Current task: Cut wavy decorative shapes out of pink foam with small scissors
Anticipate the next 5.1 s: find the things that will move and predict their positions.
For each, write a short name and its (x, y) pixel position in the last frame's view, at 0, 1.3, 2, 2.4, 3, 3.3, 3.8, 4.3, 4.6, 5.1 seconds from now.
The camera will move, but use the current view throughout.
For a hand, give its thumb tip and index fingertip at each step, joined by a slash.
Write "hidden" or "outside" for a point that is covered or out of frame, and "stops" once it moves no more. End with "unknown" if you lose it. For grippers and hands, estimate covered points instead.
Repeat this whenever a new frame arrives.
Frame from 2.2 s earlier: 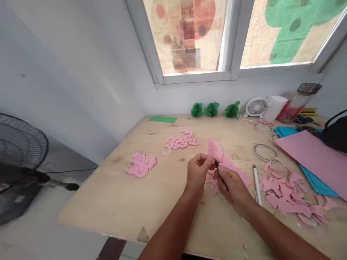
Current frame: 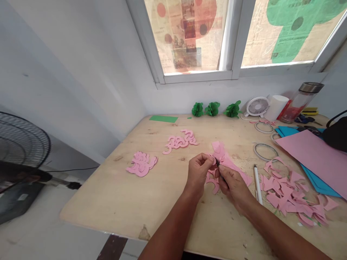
small black scissors: (219, 166) (218, 166) (218, 166) (218, 166) (224, 163) (241, 156) (241, 157) (242, 157) (247, 156) (238, 159)
pink foam piece: (219, 153) (220, 155) (221, 156) (222, 157) (223, 165) (223, 165) (223, 165) (225, 166) (226, 162) (226, 163)
left hand: (215, 158)/(213, 164) (215, 160)/(213, 164) (216, 160)/(214, 164) (217, 160)/(214, 165) (213, 159)/(212, 162) (222, 172)/(224, 172) (220, 169)/(223, 163) (218, 168)/(222, 167) (217, 166)/(219, 166) (217, 160)/(216, 160)
right hand: (220, 166)/(216, 178) (219, 167)/(217, 178) (220, 166)/(218, 179) (220, 167)/(217, 178) (226, 162)/(221, 171) (243, 152)/(235, 160) (243, 153)/(235, 161) (243, 154)/(236, 160) (248, 151)/(239, 157) (233, 158)/(233, 166)

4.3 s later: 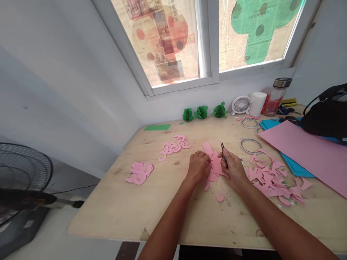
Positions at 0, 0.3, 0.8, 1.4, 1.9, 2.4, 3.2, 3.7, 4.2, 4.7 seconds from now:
small black scissors: (223, 153) (227, 152) (221, 155) (219, 158) (218, 156) (220, 155) (210, 166) (209, 167) stops
pink foam piece: (214, 163) (212, 160) (209, 160) (208, 156) (211, 167) (209, 165) (200, 165) (199, 168) (198, 169) (199, 171)
left hand: (208, 166)/(211, 165) (205, 164)/(206, 164) (200, 159)/(201, 159) (202, 155)/(204, 156) (208, 164)/(206, 167) (207, 161)/(206, 165) (197, 158)/(197, 162) (199, 161)/(197, 163) (198, 163)/(197, 167) (198, 165)/(197, 168)
right hand: (223, 150)/(220, 157) (228, 148)/(222, 154) (216, 155)/(217, 162) (211, 159)/(216, 165) (212, 157)/(215, 163) (212, 158)/(217, 163) (209, 161)/(207, 172) (207, 163)/(208, 175) (207, 165)/(209, 178) (207, 166)/(210, 179)

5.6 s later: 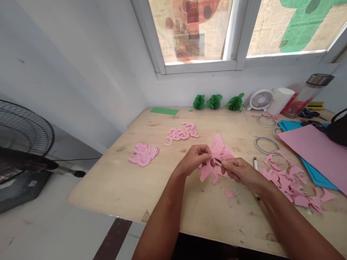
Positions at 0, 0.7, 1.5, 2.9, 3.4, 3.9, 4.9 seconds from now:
pink foam piece: (212, 165) (212, 166) (220, 159) (227, 157) stops
left hand: (212, 158)/(211, 160) (211, 158)/(211, 161) (215, 147)/(214, 151) (220, 148)/(216, 150) stops
right hand: (222, 161)/(224, 175) (221, 163)/(225, 177) (225, 155)/(227, 168) (225, 158)/(223, 165) (226, 156)/(225, 165) (224, 159)/(222, 163) (224, 159)/(219, 161)

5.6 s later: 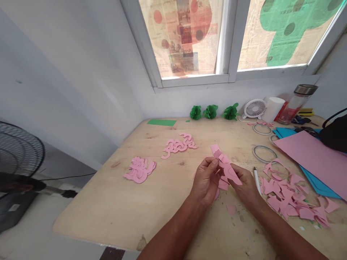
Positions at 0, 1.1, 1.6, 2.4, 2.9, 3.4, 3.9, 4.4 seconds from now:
right hand: (224, 172)/(217, 173) (224, 170)/(219, 175) (224, 171)/(222, 178) (225, 175)/(217, 170) (224, 174)/(217, 170) (225, 175)/(218, 170) (224, 172)/(218, 170) (234, 160)/(228, 166)

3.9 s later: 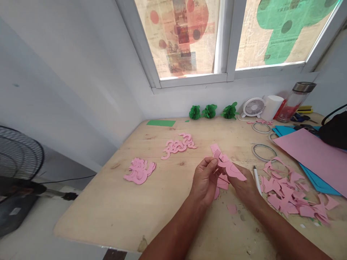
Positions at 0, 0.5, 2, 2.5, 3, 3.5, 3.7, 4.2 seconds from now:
small black scissors: hidden (237, 158) (244, 157) (236, 162) (239, 160) (235, 162) (237, 161) (238, 160)
pink foam piece: (229, 166) (229, 169) (230, 171) (223, 167) (229, 175) (223, 167) (224, 167) (226, 167)
left hand: (218, 160)/(216, 163) (222, 164)/(220, 166) (223, 165)/(221, 167) (215, 161)/(213, 162) (223, 166)/(221, 169) (214, 160)/(212, 162) (218, 161)/(217, 163) (227, 171)/(224, 172)
right hand: (224, 172)/(218, 170) (233, 159)/(228, 166) (233, 160)/(235, 165) (225, 168)/(228, 170) (229, 165)/(228, 163) (225, 167)/(227, 170) (227, 166)/(228, 169) (228, 165)/(229, 168)

